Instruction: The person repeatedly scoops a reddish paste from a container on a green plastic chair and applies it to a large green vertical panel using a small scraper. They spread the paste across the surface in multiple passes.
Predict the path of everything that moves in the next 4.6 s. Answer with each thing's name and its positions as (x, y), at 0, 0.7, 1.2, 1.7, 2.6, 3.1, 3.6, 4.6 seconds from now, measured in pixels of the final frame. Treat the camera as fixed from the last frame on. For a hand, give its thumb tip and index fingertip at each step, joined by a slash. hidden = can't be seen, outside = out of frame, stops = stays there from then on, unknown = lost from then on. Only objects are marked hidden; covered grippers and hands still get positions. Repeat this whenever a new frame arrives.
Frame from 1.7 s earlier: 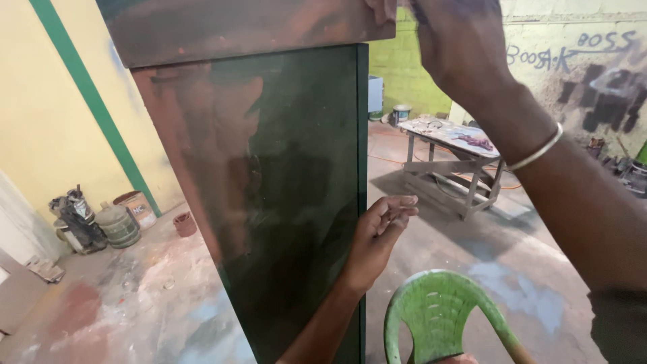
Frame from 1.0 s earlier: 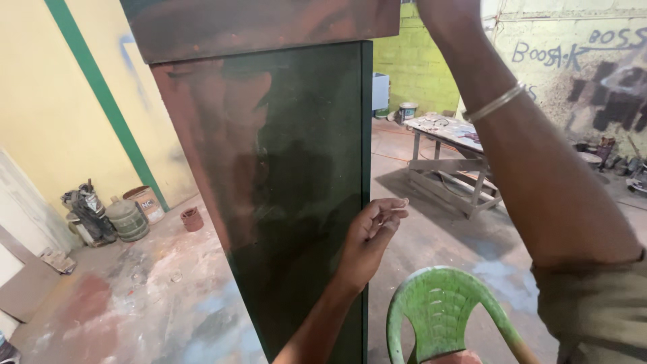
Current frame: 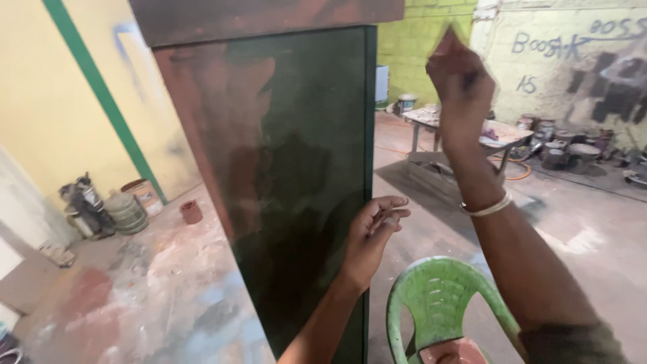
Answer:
small paste-covered scraper: (450, 59) (250, 40) (280, 38) (185, 10) (186, 158) (233, 170) (160, 183) (220, 145)
left hand: (396, 215)/(404, 201) (226, 213)/(238, 197) (158, 181)/(172, 168) (199, 182)/(211, 171) (150, 189)/(159, 179) (160, 190)/(171, 180) (128, 211)/(139, 201) (157, 260)/(173, 253)
right hand: (453, 61)/(448, 49) (256, 83)/(235, 27) (266, 21)/(275, 33) (224, 37)/outside (203, 162)/(178, 128) (252, 172)/(237, 154) (168, 185)/(150, 165) (216, 150)/(211, 130)

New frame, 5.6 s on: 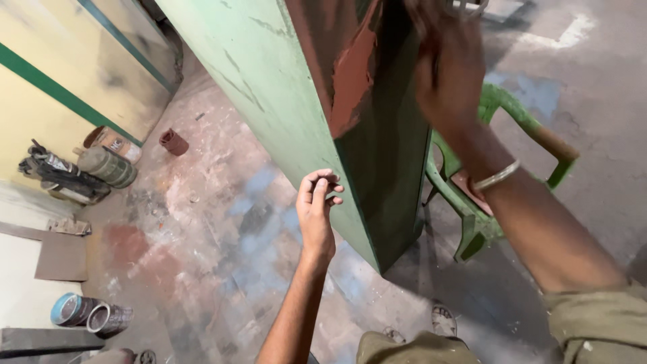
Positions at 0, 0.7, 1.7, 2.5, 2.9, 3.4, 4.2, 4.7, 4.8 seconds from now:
small paste-covered scraper: (425, 25) (409, 11) (430, 216) (525, 252) (560, 237) (580, 248) (579, 255) (585, 263) (596, 266)
left hand: (322, 182)/(329, 176) (332, 195)/(342, 190) (414, 233)/(418, 230) (485, 234)/(507, 226) (517, 224)/(544, 209) (538, 237)/(562, 215) (537, 241)/(558, 224) (536, 239)/(567, 225) (549, 244)/(582, 230)
right hand: (427, 58)/(418, 26) (397, 38)/(389, 18) (477, 208)/(458, 191) (529, 208)/(523, 143) (602, 193)/(631, 134) (610, 214)/(602, 124) (636, 223)/(598, 206) outside/(604, 173) outside/(592, 176)

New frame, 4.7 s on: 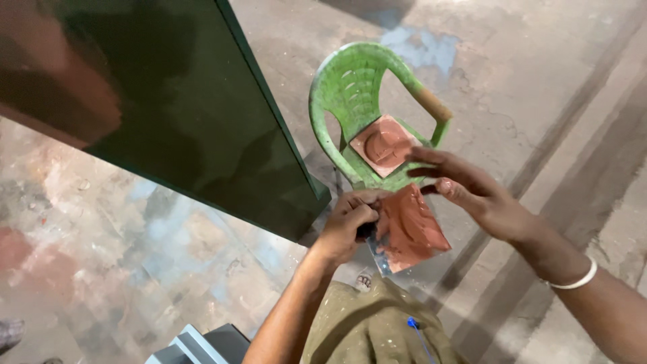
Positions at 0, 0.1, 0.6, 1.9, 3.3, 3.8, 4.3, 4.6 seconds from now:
small paste-covered scraper: (408, 230) (415, 232) (407, 232) (434, 167) (545, 60) (550, 57) (533, 59) (526, 79)
left hand: (374, 214)/(398, 198) (383, 217)/(408, 202) (376, 215)/(398, 199) (409, 147)/(424, 146) (514, 42)/(525, 37) (521, 42)/(537, 34) (507, 44)/(520, 36) (498, 67)/(509, 58)
right hand: (439, 191)/(414, 153) (440, 188)/(409, 155) (439, 194)/(422, 147) (487, 212)/(457, 184) (566, 55)/outside outside outside/(567, 20) (584, 14)/(517, 20)

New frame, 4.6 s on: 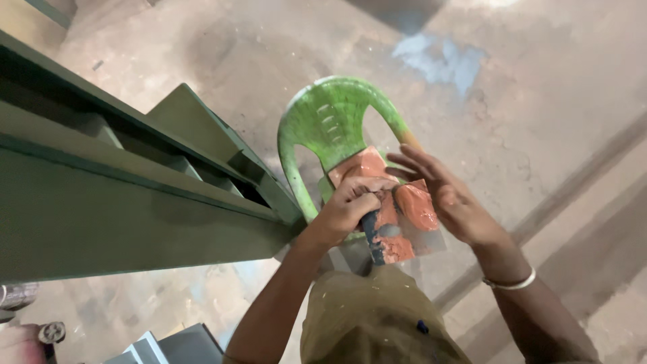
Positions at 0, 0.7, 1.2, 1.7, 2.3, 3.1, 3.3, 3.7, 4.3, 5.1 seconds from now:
small paste-covered scraper: (406, 222) (384, 233) (389, 217) (384, 230) (379, 237) (377, 264) (354, 267) (324, 250) (327, 249) (310, 258)
left hand: (376, 200)/(399, 186) (373, 238)/(374, 233) (384, 243)/(383, 239) (369, 252)/(364, 243) (364, 259)/(362, 252) (338, 287)/(339, 284) (324, 286)/(326, 283) (303, 270)/(308, 270) (298, 274)/(304, 273) (292, 268)/(300, 273)
right hand: (446, 192)/(402, 152) (413, 228)/(399, 230) (393, 228)/(390, 216) (379, 237)/(378, 232) (377, 240)/(377, 236) (378, 268)/(374, 263) (355, 275)/(352, 270) (322, 261)/(327, 251) (326, 254)/(329, 245) (316, 263)/(321, 253)

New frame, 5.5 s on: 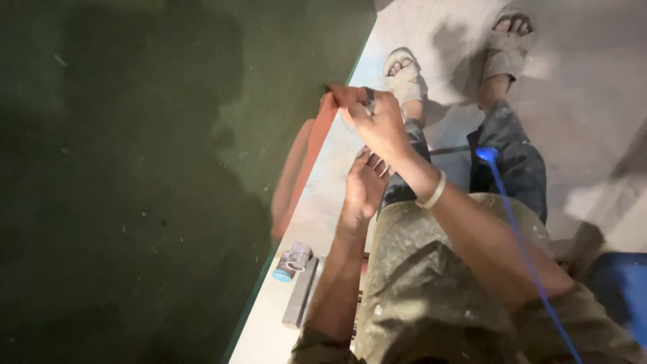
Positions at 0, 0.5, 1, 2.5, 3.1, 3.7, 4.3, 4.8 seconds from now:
small paste-covered scraper: (349, 98) (353, 135) (363, 109) (344, 80) (350, 75) (351, 59) (354, 49) (350, 33)
left hand: (364, 156)/(377, 144) (367, 174)/(375, 148) (361, 165)/(372, 150) (343, 135)/(368, 116) (343, 148)/(362, 133) (340, 130)/(364, 110) (334, 134)/(359, 113) (339, 126)/(366, 105)
right hand: (349, 108)/(346, 108) (355, 147)/(337, 126) (358, 124)/(358, 120) (345, 82)/(334, 78) (362, 92)/(348, 67) (351, 71)/(340, 61) (360, 77)/(344, 43) (355, 39)/(342, 25)

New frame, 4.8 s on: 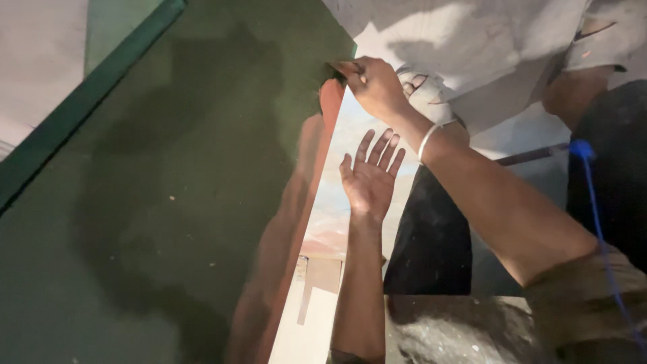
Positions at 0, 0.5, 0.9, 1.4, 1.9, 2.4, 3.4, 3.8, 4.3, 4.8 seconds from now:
small paste-covered scraper: (347, 71) (358, 109) (344, 119) (354, 89) (353, 68) (360, 64) (371, 66) (376, 86) (367, 86) (369, 88)
left hand: (346, 152)/(372, 132) (340, 158)/(363, 138) (333, 156)/(353, 133) (337, 158)/(357, 136) (342, 155)/(359, 130) (340, 158)/(357, 137) (352, 152)/(368, 133) (354, 163)/(369, 144) stops
right hand: (350, 75)/(339, 66) (364, 121)/(341, 114) (359, 129)/(341, 101) (355, 93)/(346, 96) (366, 77)/(351, 64) (363, 75)/(358, 65) (364, 74)/(369, 80) (375, 95)/(366, 84) (383, 101)/(367, 85) (382, 103)/(360, 93)

